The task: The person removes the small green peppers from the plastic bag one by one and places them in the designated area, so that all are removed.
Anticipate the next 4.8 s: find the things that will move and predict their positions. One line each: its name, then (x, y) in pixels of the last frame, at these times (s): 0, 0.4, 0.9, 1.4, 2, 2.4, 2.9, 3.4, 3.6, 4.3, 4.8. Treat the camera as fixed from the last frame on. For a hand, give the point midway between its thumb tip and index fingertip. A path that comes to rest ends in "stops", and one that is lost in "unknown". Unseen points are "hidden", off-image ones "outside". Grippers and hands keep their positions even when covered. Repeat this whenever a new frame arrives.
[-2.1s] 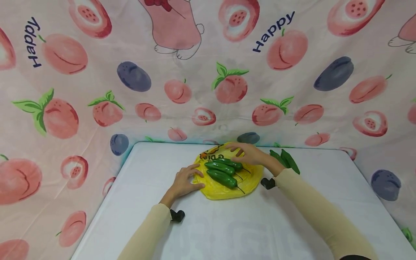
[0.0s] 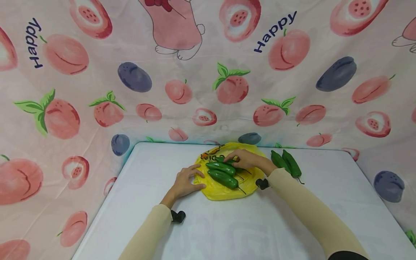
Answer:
small green pepper: (229, 163) (230, 162) (231, 159) (232, 155) (233, 155) (233, 156) (239, 156) (250, 156) (256, 155) (277, 155) (292, 154)
right hand: (228, 164) (229, 163) (231, 157) (233, 155) (234, 155) (234, 155) (239, 155) (251, 154) (256, 154) (275, 153) (291, 153)

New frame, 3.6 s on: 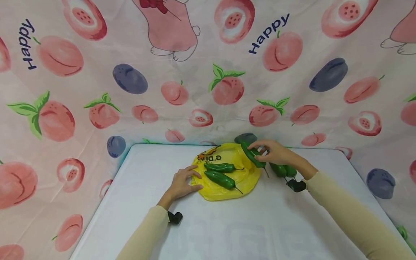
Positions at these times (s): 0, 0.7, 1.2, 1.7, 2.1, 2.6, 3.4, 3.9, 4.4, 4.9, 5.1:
small green pepper: (252, 155) (271, 153) (285, 152) (295, 154) (299, 157) (301, 161) stops
right hand: (252, 154) (271, 153) (286, 152) (295, 154) (298, 156) (300, 160) (298, 163) stops

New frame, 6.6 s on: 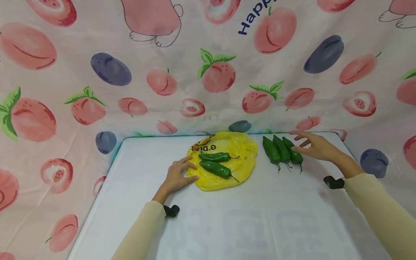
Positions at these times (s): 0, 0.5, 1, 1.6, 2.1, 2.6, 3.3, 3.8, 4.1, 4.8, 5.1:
right hand: (291, 141) (280, 140) (268, 138) (252, 137) (238, 139) (228, 144) (217, 153) (215, 157) stops

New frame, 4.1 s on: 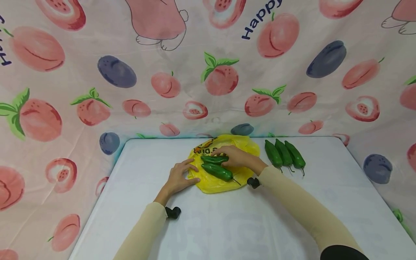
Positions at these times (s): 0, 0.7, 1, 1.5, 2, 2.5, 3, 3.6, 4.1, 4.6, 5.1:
small green pepper: (216, 159) (216, 158) (216, 158) (220, 156) (228, 156) (241, 162) (261, 170) (275, 183) (279, 187) stops
right hand: (217, 161) (218, 162) (217, 161) (219, 157) (227, 157) (240, 161) (261, 169) (274, 181) (279, 184) stops

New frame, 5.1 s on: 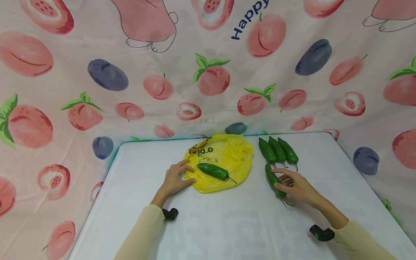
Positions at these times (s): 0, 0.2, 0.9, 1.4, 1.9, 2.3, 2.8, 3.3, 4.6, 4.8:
right hand: (273, 178) (273, 178) (273, 176) (273, 177) (274, 176) (276, 176) (280, 176) (282, 174) (260, 163) (252, 162)

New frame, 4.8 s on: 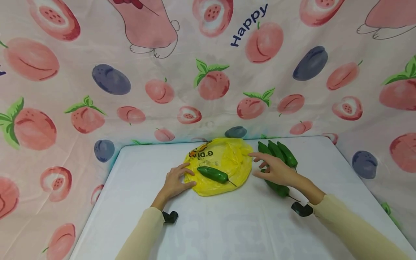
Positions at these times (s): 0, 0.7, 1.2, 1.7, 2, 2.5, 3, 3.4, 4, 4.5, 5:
right hand: (252, 164) (228, 163) (216, 165) (212, 169) (210, 171) (210, 174) (211, 176) (211, 176) (211, 176) (211, 175) (212, 172)

